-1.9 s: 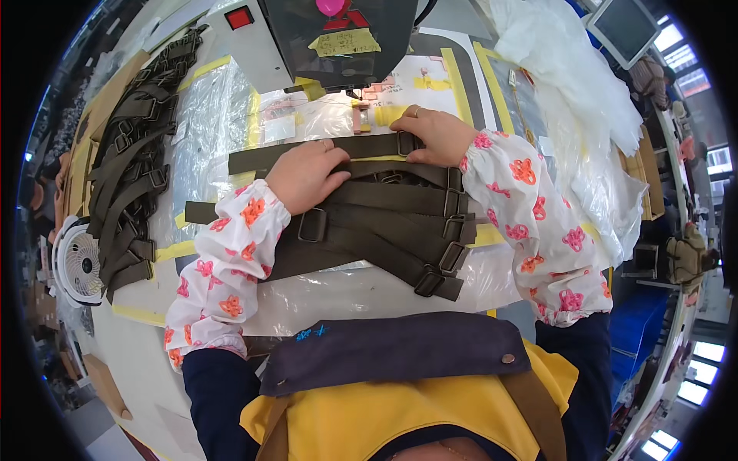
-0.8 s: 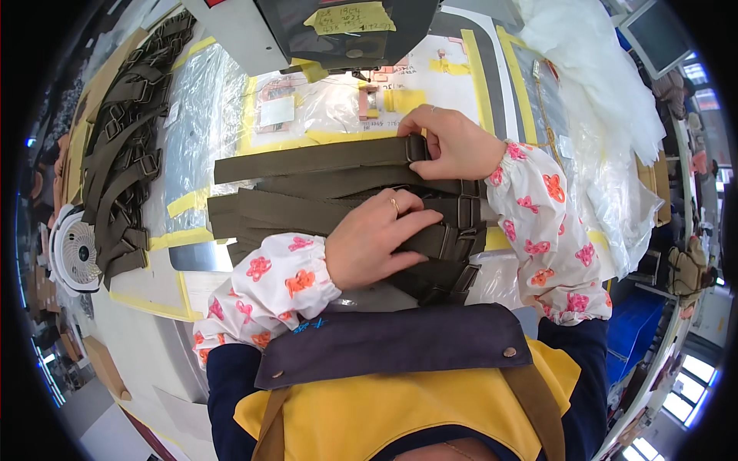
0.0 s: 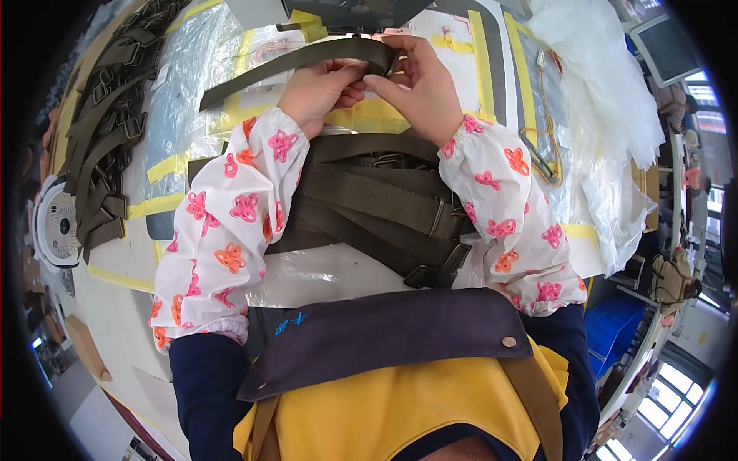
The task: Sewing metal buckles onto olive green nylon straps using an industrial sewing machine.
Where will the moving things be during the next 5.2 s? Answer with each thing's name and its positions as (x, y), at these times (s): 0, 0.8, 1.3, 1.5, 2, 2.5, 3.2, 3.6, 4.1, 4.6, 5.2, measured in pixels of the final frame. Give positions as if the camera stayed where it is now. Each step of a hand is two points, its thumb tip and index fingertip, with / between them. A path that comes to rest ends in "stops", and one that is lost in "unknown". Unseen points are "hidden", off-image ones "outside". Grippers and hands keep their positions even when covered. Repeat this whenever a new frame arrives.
olive green strap with metal buckle: (306, 55) (282, 70) (287, 57) (293, 56) (291, 64) (283, 69) (278, 82) (286, 75) (289, 74) (287, 70) (283, 61)
left hand: (363, 62)/(362, 74) (387, 59)/(386, 48) (377, 70)/(377, 61) (357, 83)/(364, 67) (341, 99)/(356, 80) (335, 103)/(345, 90) (331, 94)/(354, 76) (340, 96)/(363, 77) (329, 91)/(353, 75) (332, 85)/(352, 71) (339, 70)/(351, 60)
right hand: (371, 75)/(389, 44) (397, 58)/(393, 33) (387, 56)/(385, 32) (384, 71)/(381, 37) (375, 88)/(371, 49) (377, 93)/(361, 71) (395, 103)/(385, 80) (401, 95)/(394, 80) (400, 90)/(396, 79) (403, 90)/(394, 81) (410, 79)/(399, 69)

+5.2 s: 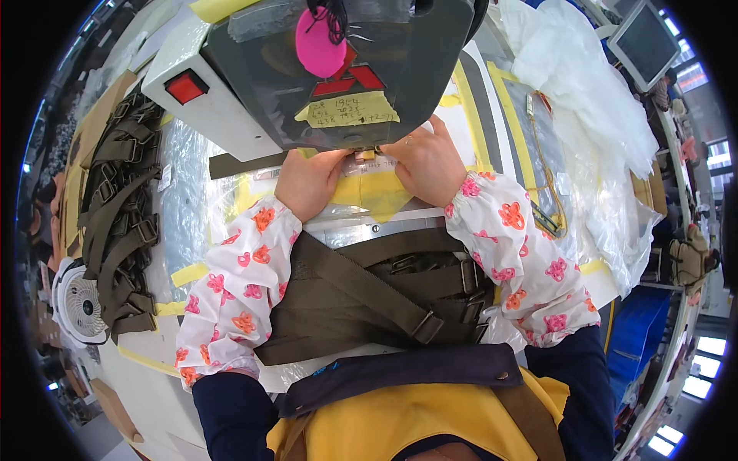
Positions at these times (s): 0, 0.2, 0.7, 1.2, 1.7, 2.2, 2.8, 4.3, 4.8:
olive green strap with metal buckle: (286, 159) (287, 153) (294, 161) (288, 168) (285, 153) (289, 143) (269, 171) (220, 169) (220, 169)
olive green strap with metal buckle: (360, 284) (360, 284) (360, 284) (360, 284) (360, 284) (360, 284) (360, 284) (314, 177) (295, 148)
left hand: (338, 161)/(347, 149) (345, 157)/(352, 148) (347, 172)/(362, 156) (342, 174)/(356, 163) (338, 154)/(351, 147) (345, 147)/(346, 133) (255, 172)/(266, 157) (347, 216)/(339, 210) (364, 157)/(360, 163)
right hand: (404, 160)/(392, 152) (404, 157)/(386, 143) (395, 167)/(382, 156) (402, 170)/(382, 155) (397, 156)/(384, 148) (395, 149)/(382, 136) (349, 180)/(348, 172) (389, 190)/(386, 159) (368, 178)/(380, 137)

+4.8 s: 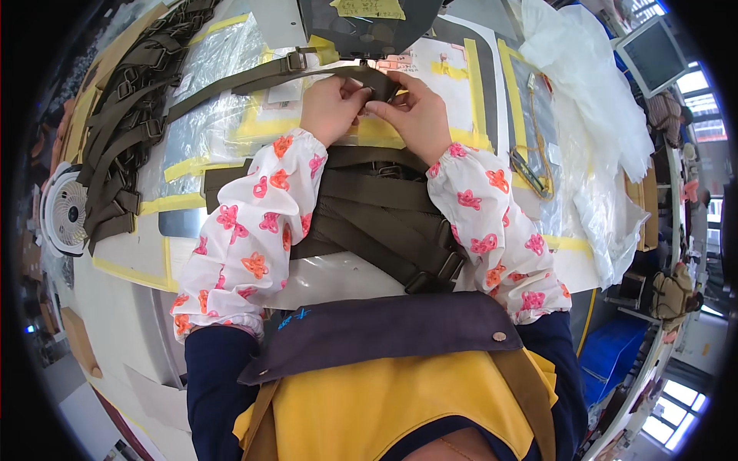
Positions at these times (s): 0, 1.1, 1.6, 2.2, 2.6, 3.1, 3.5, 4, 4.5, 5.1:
olive green strap with metal buckle: (309, 71) (318, 76) (311, 80) (298, 92) (299, 89) (304, 87) (298, 85) (299, 81) (297, 71) (305, 75)
left hand: (369, 92)/(364, 99) (368, 110)/(378, 95) (365, 116)/(370, 106) (351, 107)/(368, 94) (350, 106)/(376, 96) (359, 110)/(371, 99) (350, 103)/(361, 92) (339, 101)/(357, 93) (343, 89)/(360, 83) (356, 105)/(374, 93)
right hand: (368, 108)/(387, 78) (387, 102)/(383, 72) (386, 103)/(385, 81) (392, 109)/(383, 94) (400, 113)/(390, 100) (399, 110)/(393, 101) (402, 115)/(390, 102) (408, 116)/(392, 101) (412, 104)/(396, 89) (403, 114)/(392, 96)

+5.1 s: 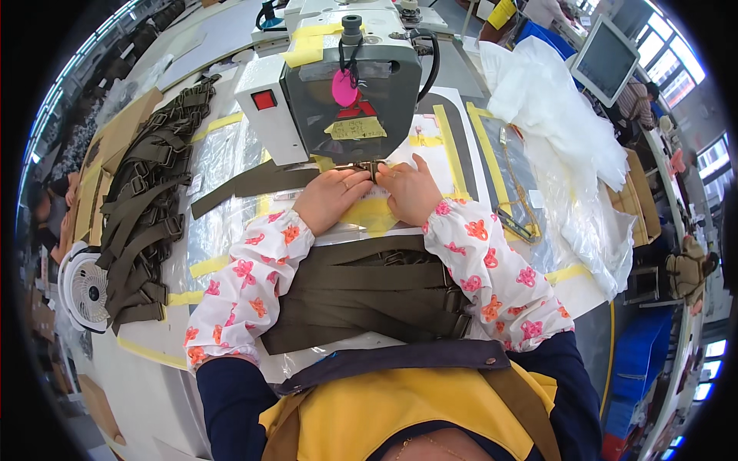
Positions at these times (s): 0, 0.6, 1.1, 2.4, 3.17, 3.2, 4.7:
olive green strap with metal buckle: (306, 179) (301, 186) (298, 172) (244, 180) stops
olive green strap with metal buckle: (363, 248) (363, 248) (363, 248) (363, 248) (376, 209) (375, 206) (322, 176)
left hand: (353, 196)/(366, 182) (346, 194)/(358, 189) (342, 179)/(356, 173) (245, 182)/(257, 163) (350, 218)/(366, 204) (341, 216)/(358, 201) (361, 180)/(359, 179)
right hand: (395, 196)/(383, 181) (394, 198)/(382, 186) (392, 182)/(383, 177) (367, 213)/(363, 201) (439, 248)/(434, 220) (439, 246)/(433, 218) (379, 181)/(379, 152)

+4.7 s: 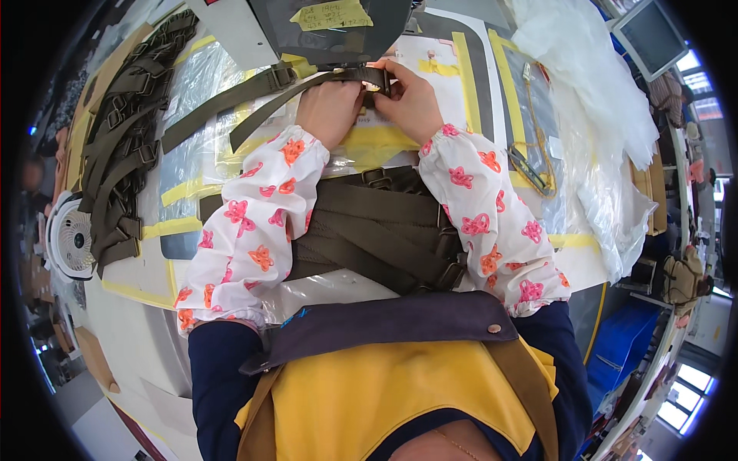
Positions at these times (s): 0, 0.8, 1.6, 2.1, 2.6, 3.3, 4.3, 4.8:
olive green strap with metal buckle: (306, 85) (322, 86) (305, 90) (289, 114) (288, 101) (288, 101) (287, 91) (287, 85)
left hand: (356, 95)/(354, 94) (358, 117)/(370, 95) (353, 119)/(357, 107) (335, 115)/(350, 97) (333, 117)/(347, 103) (341, 113)/(355, 100) (335, 100)/(348, 91) (338, 96)/(347, 89)
right hand: (377, 97)/(379, 67) (378, 95)/(379, 69) (381, 107)/(372, 85) (372, 111)/(366, 97) (388, 114)/(370, 99) (389, 116)/(381, 104) (397, 107)/(383, 95) (394, 99)/(383, 88)

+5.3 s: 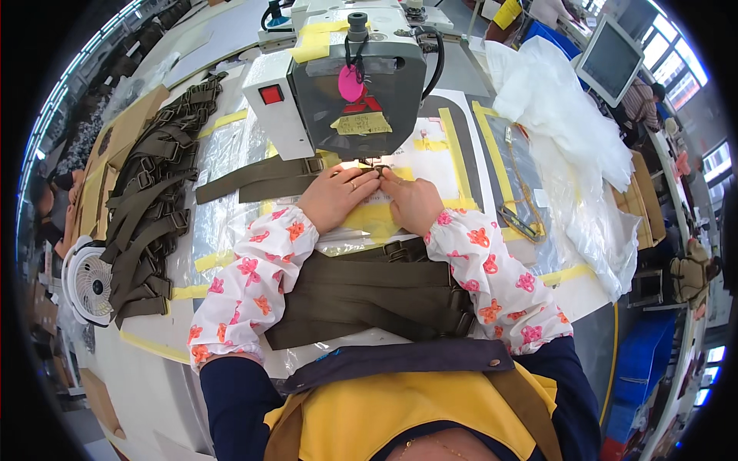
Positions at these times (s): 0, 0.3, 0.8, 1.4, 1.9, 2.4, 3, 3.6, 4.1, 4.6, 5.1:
olive green strap with metal buckle: (309, 183) (310, 184) (307, 182) (301, 173) (307, 182) (247, 175) (236, 174) stops
olive green strap with metal buckle: (369, 274) (369, 274) (369, 274) (369, 274) (369, 274) (369, 274) (345, 280) (331, 216) (314, 182) (310, 179) (316, 178)
left hand: (358, 197)/(371, 184) (354, 194)/(364, 186) (351, 193)/(363, 186) (351, 177)/(354, 168) (340, 182)/(353, 166) (247, 177)/(261, 154) (367, 278)/(361, 260) (286, 212)/(271, 204) (369, 199)/(376, 211) (364, 179)/(358, 179) (367, 187)/(372, 179)
right hand: (397, 198)/(385, 182) (399, 202)/(385, 184) (402, 196)/(387, 180) (396, 182)/(383, 169) (388, 185)/(384, 177) (371, 211)/(368, 202) (457, 294)/(447, 258) (429, 232)/(418, 203) (377, 206)/(380, 173) (374, 189)/(379, 159) (380, 177)/(378, 153)

